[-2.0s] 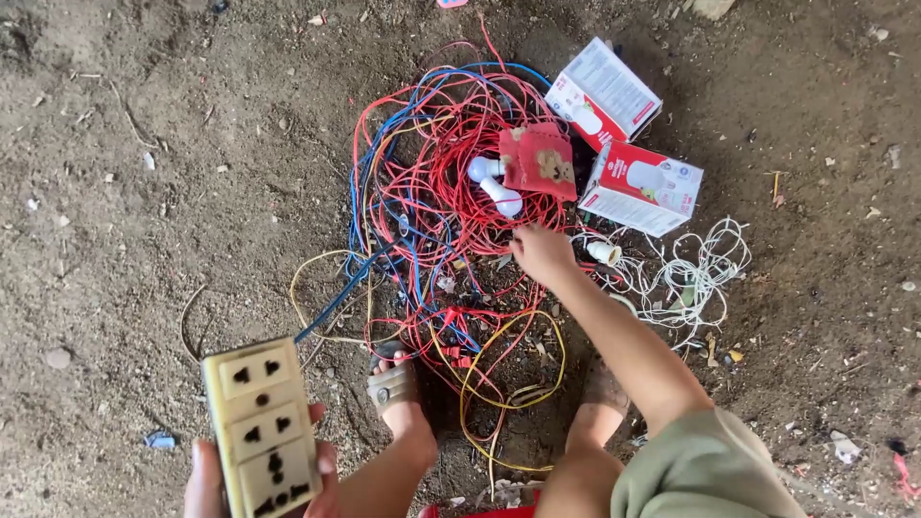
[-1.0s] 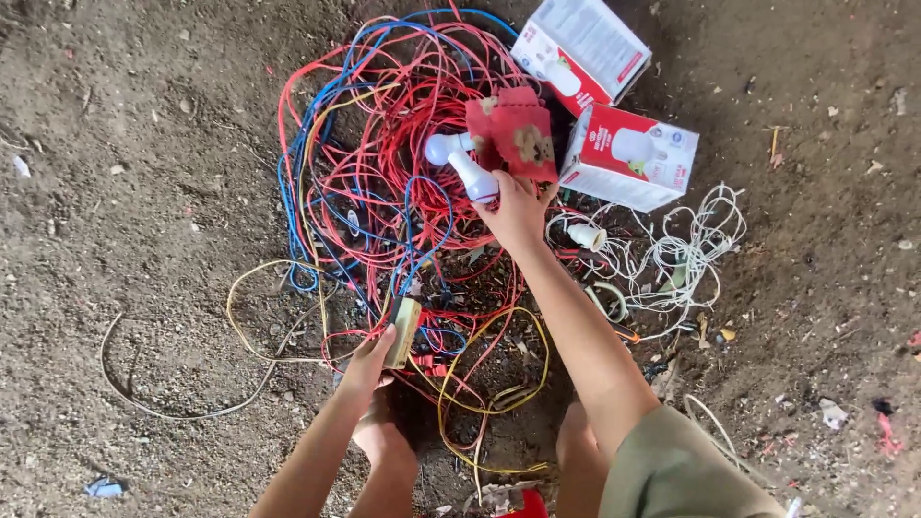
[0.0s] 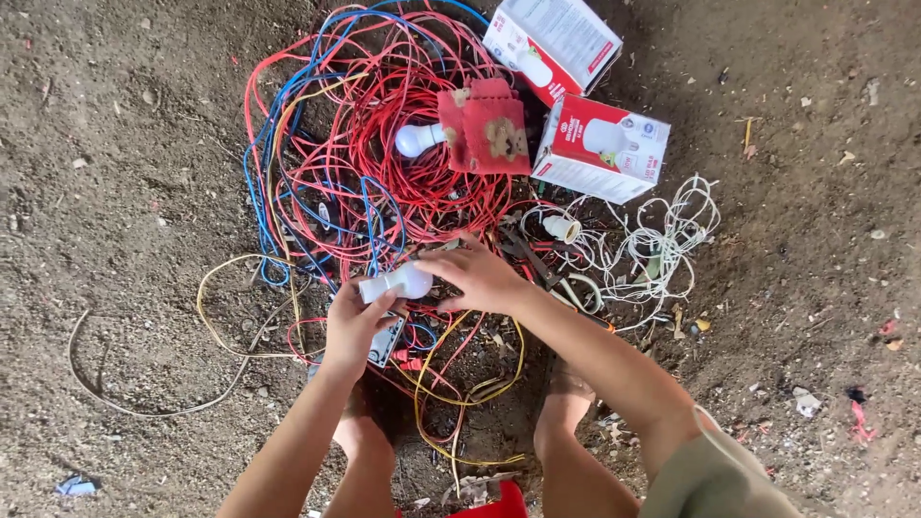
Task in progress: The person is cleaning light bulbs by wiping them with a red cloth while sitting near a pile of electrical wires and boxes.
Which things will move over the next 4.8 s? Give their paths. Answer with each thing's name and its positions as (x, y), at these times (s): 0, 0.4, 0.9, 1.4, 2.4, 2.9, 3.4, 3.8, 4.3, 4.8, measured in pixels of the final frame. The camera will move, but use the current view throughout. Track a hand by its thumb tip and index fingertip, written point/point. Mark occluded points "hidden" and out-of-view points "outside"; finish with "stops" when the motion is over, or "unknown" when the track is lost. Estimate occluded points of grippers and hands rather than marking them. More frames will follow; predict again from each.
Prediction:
white light bulb: (397, 283) (368, 291) (373, 320) (362, 305) (475, 343) outside outside outside outside outside
red cloth: (484, 128) (484, 128) (481, 130) (516, 145) (491, 339) (517, 491) outside outside outside outside
left hand: (390, 291)/(378, 283) (353, 297)/(354, 293) (356, 324)/(359, 317) (350, 322)/(348, 311) (462, 357)/(464, 318) outside outside outside outside outside
right hand: (436, 306)/(414, 261) (467, 185)/(472, 180) (448, 180)/(465, 174) (517, 140)/(539, 136) (504, 291)/(492, 286) outside/(531, 466) unknown

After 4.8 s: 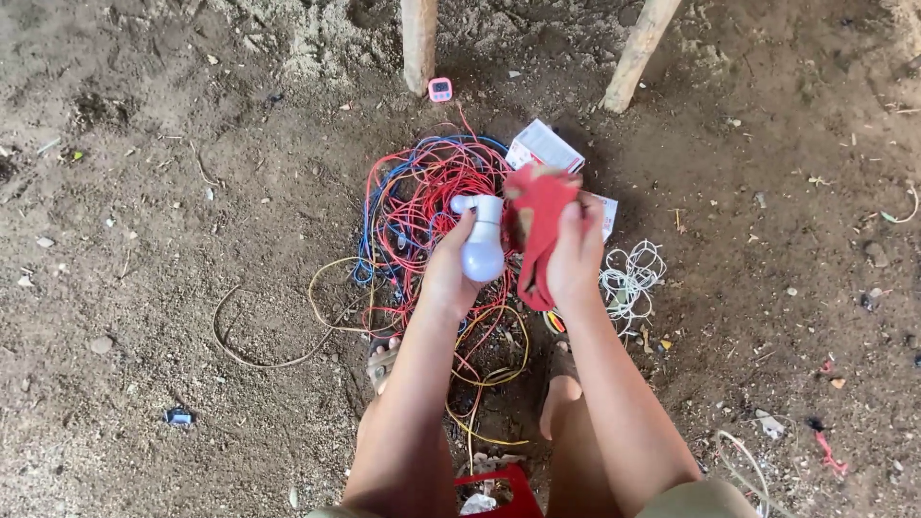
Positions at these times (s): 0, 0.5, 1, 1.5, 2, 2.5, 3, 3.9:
white light bulb: (485, 240) (497, 253) (507, 252) (503, 273) (487, 282) (480, 287) stops
red cloth: (540, 233) (559, 253) (560, 255) (550, 286) (539, 284) (545, 311) (540, 316) (528, 312)
left hand: (465, 214)/(486, 221) (493, 223)/(501, 229) (514, 232)/(508, 232) (498, 230)/(506, 251) (485, 227)/(491, 257) (480, 223)/(489, 254) (482, 236)/(479, 261) (472, 220)/(486, 258)
right hand: (564, 213)/(556, 203) (550, 227)/(566, 217) (570, 218)/(569, 201) (530, 274)/(538, 259) (516, 290)/(522, 260) (520, 295)/(520, 277) (503, 306)/(515, 296) (501, 298)/(500, 273)

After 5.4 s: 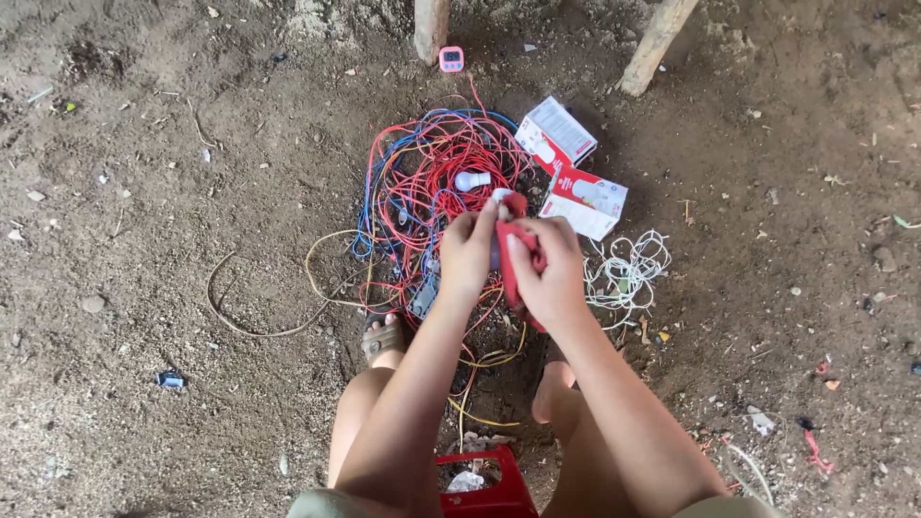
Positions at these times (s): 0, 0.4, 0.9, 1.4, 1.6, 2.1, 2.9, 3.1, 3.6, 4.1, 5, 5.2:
white light bulb: (498, 227) (485, 217) (478, 213) (473, 226) (463, 224) (483, 231) (504, 249) (518, 248) (574, 183) (583, 184) (572, 175) (571, 174)
red cloth: (515, 256) (518, 287) (529, 291) (522, 287) (499, 269) (540, 277) (702, 256) (725, 246) (670, 266) (642, 299) (628, 304) (629, 301)
left hand: (488, 199)/(489, 220) (475, 193)/(490, 208) (457, 196)/(480, 201) (468, 211)/(485, 217) (465, 215)/(470, 226) (478, 211)/(479, 213) (535, 245)/(509, 237) (542, 227)/(522, 237) (592, 187)/(575, 184) (595, 192)/(582, 176) (586, 184)/(573, 158) (579, 181)/(570, 159)
right hand: (515, 235)/(519, 222) (501, 281)/(503, 271) (513, 250)/(518, 243) (514, 235)/(520, 233) (486, 265)/(496, 251) (520, 262)/(520, 253) (746, 223)/(738, 226) (767, 214)/(757, 221) (699, 243)/(691, 255) (666, 281)/(660, 286) (652, 284)/(647, 289) (651, 281)/(647, 287)

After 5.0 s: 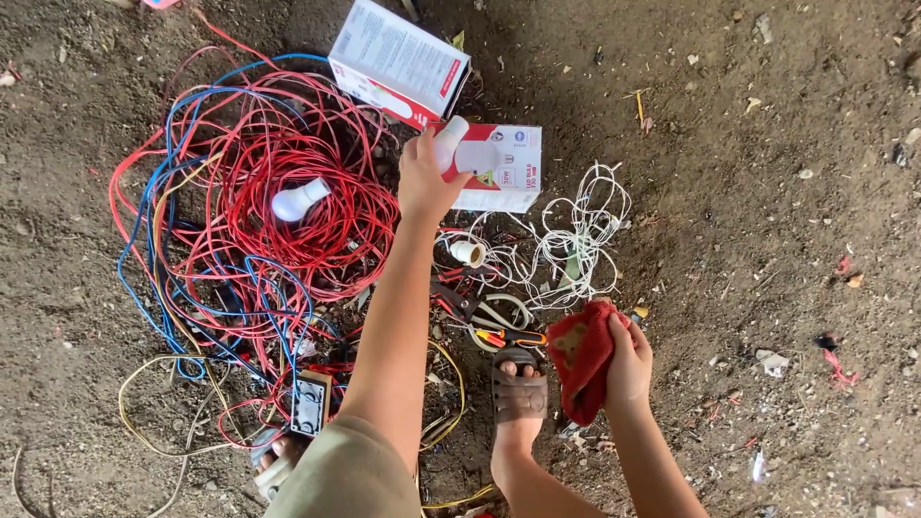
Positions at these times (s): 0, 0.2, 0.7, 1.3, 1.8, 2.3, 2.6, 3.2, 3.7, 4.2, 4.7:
white light bulb: (446, 145) (445, 141) (449, 124) outside stops
white light bulb: (298, 200) (298, 200) (298, 200) (313, 192) (319, 195) (335, 286) (157, 430) outside outside outside outside
red cloth: (581, 360) (581, 360) (585, 361) (567, 362) (546, 367) (522, 399) (463, 459) outside outside outside outside
left hand: (468, 174)/(431, 133) (456, 169)/(427, 133) (461, 151)/(426, 114) (314, 199)/(297, 171) (328, 204)/(307, 191) (339, 314)/(320, 287) outside/(105, 496) outside outside outside outside
right hand: (609, 321)/(604, 321) (607, 321)/(603, 321) (611, 323)/(606, 323) (596, 323)/(587, 328) (569, 325)/(565, 336) (540, 353)/(546, 342) (512, 422)/(492, 374) outside outside outside outside

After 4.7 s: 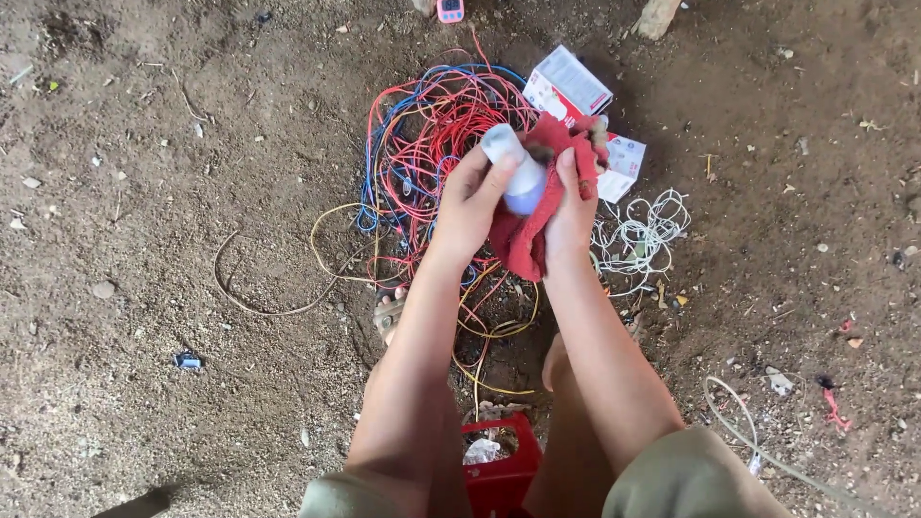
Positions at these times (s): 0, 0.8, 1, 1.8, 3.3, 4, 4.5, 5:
white light bulb: (515, 170) (495, 162) (498, 164) (511, 210) (486, 240) (476, 255) (489, 218) (479, 218)
red cloth: (544, 199) (539, 186) (544, 187) (559, 190) (521, 218) (518, 229) (529, 229) (520, 225)
left hand: (511, 160)/(519, 148) (514, 171)/(488, 148) (515, 167)/(492, 152) (527, 181)/(525, 176) (524, 237)/(501, 202) (529, 252)/(503, 210) (502, 236)/(493, 202) (494, 236)/(485, 205)
right hand: (559, 148)/(559, 139) (505, 184)/(525, 146) (520, 180)/(539, 148) (537, 181)/(568, 149) (501, 205)/(517, 183) (492, 223)/(509, 193) (501, 205)/(517, 188) (494, 203)/(505, 184)

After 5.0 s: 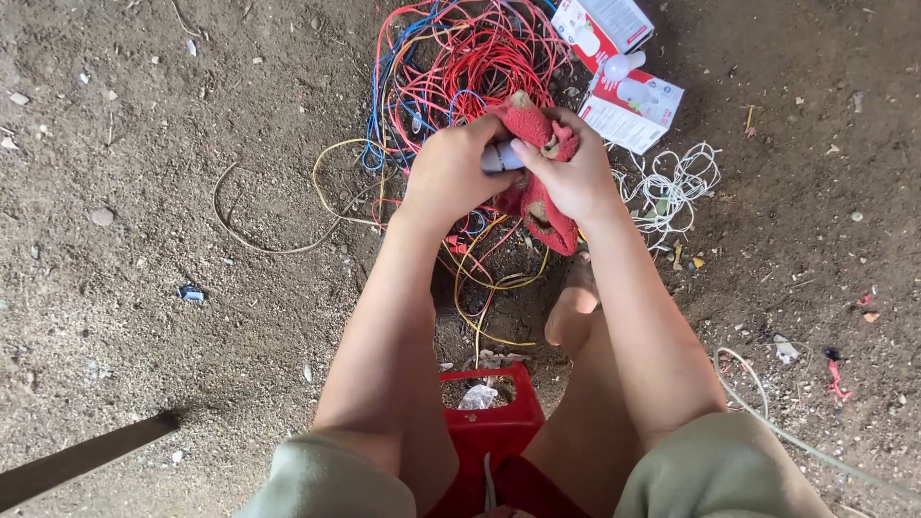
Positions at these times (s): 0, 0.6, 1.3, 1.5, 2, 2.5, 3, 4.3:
white light bulb: (497, 158) (488, 183) (502, 169) (503, 165) (502, 182) (504, 155) (542, 215) (561, 153)
red cloth: (541, 170) (536, 175) (545, 181) (548, 180) (551, 190) (556, 191) (548, 149) (533, 143)
left hand: (510, 182)/(503, 145) (524, 195)/(505, 143) (516, 194)/(504, 149) (522, 191)/(507, 147) (532, 210)/(513, 159) (521, 184)/(504, 137) (596, 226)/(561, 117) (544, 123)/(522, 108)
right hand: (514, 143)/(528, 121) (509, 159)/(517, 124) (512, 156)/(527, 135) (520, 156)/(531, 128) (522, 175)/(527, 136) (558, 132)/(553, 114) (619, 109)/(544, 107) (597, 117)/(588, 148)

